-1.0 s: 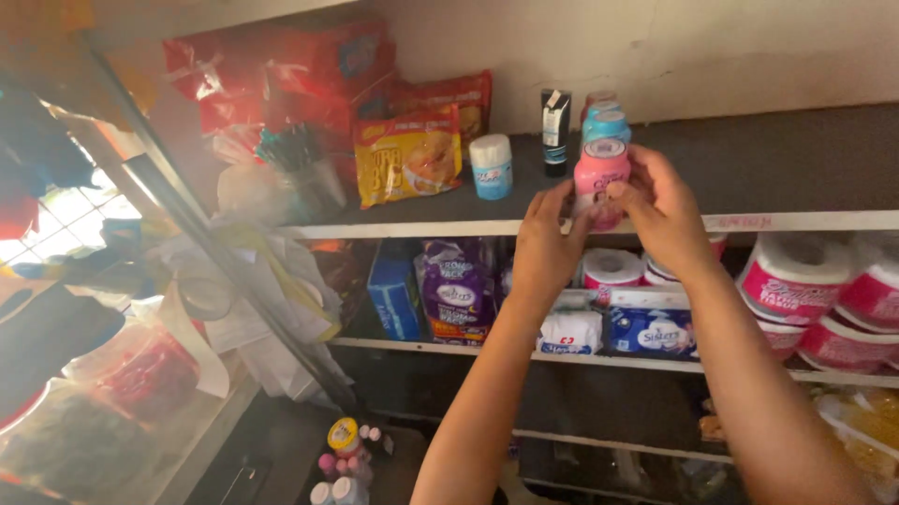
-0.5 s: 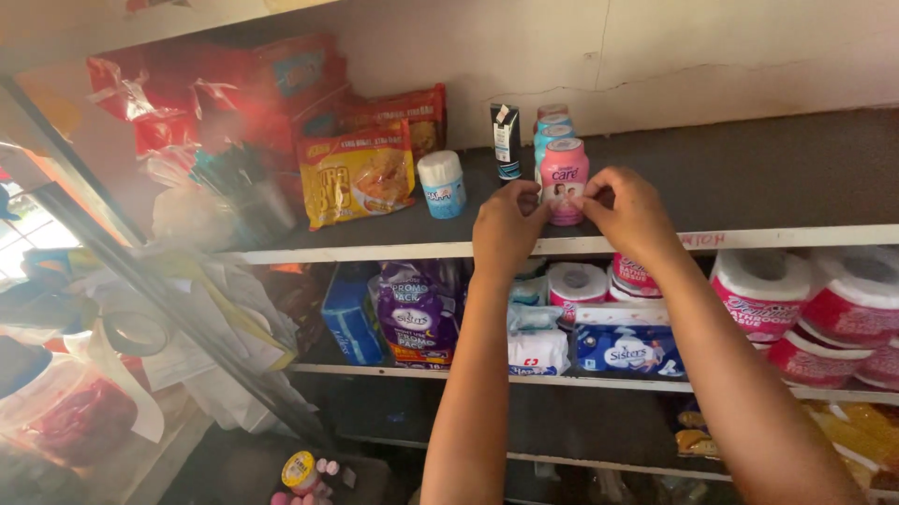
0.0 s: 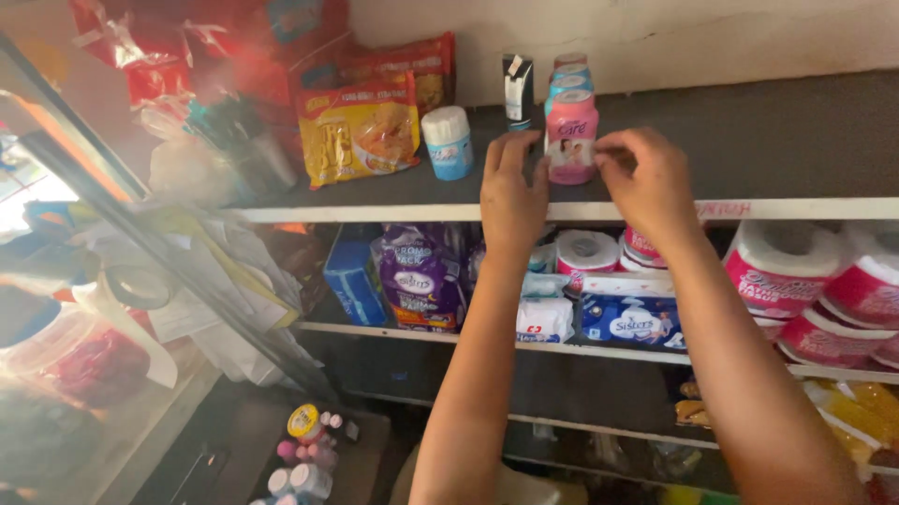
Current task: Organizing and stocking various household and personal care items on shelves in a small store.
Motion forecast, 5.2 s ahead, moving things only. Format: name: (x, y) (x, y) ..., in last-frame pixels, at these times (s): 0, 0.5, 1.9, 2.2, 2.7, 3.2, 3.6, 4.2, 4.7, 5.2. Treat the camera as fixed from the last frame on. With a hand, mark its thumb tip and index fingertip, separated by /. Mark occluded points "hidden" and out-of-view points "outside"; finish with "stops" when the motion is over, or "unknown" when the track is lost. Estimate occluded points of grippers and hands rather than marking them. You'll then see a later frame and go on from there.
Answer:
blue baby powder bottle: hidden outside (401, 362) (535, 176) (572, 150) (556, 172) stops
blue baby powder bottle: hidden outside outside outside outside outside outside outside (240, 499) (476, 355)
left hand: (546, 168)/(533, 146) (381, 334)/(371, 303) (406, 380)/(399, 341) (527, 212)/(511, 159) (569, 171)/(552, 143) (522, 263)/(512, 227) (307, 408)/(296, 378) outside outside/(210, 489) (469, 383)/(456, 344)
right hand: (598, 161)/(601, 148) (390, 318)/(379, 302) (419, 362)/(438, 322) (548, 199)/(574, 146) (587, 165)/(599, 127) (534, 262)/(535, 237) (331, 390)/(322, 364) outside outside/(251, 465) (485, 374)/(496, 315)

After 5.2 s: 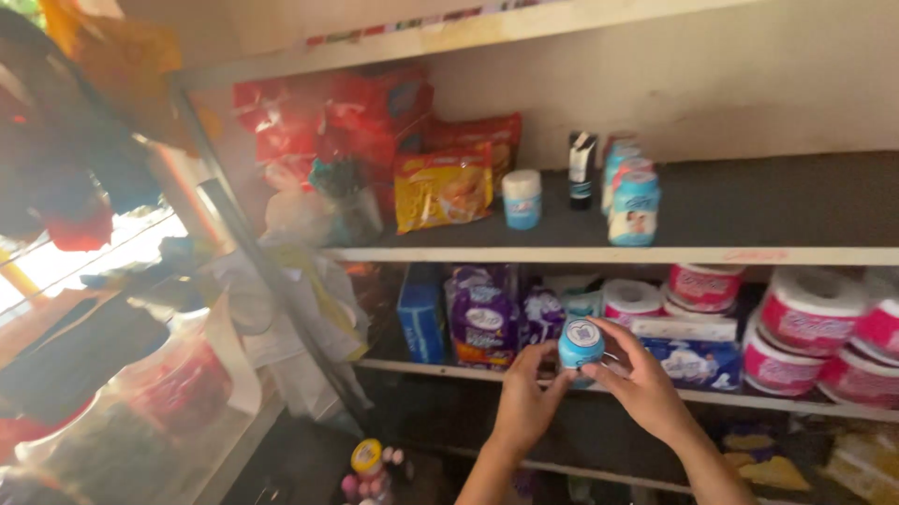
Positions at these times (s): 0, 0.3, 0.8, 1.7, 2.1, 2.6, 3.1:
blue baby powder bottle: (580, 351) (764, 227) (714, 194) (646, 156) (677, 154) hidden hidden
left hand: (574, 375)/(559, 344) (740, 258)/(721, 218) (698, 207)/(683, 176) (672, 188)/(635, 163) (730, 186)/(724, 138) (488, 404)/(466, 372) outside
right hand: (586, 368)/(588, 324) (755, 251)/(773, 202) (713, 200)/(725, 168) (655, 169)/(657, 165) (708, 127)/(704, 118) (499, 383)/(486, 364) outside

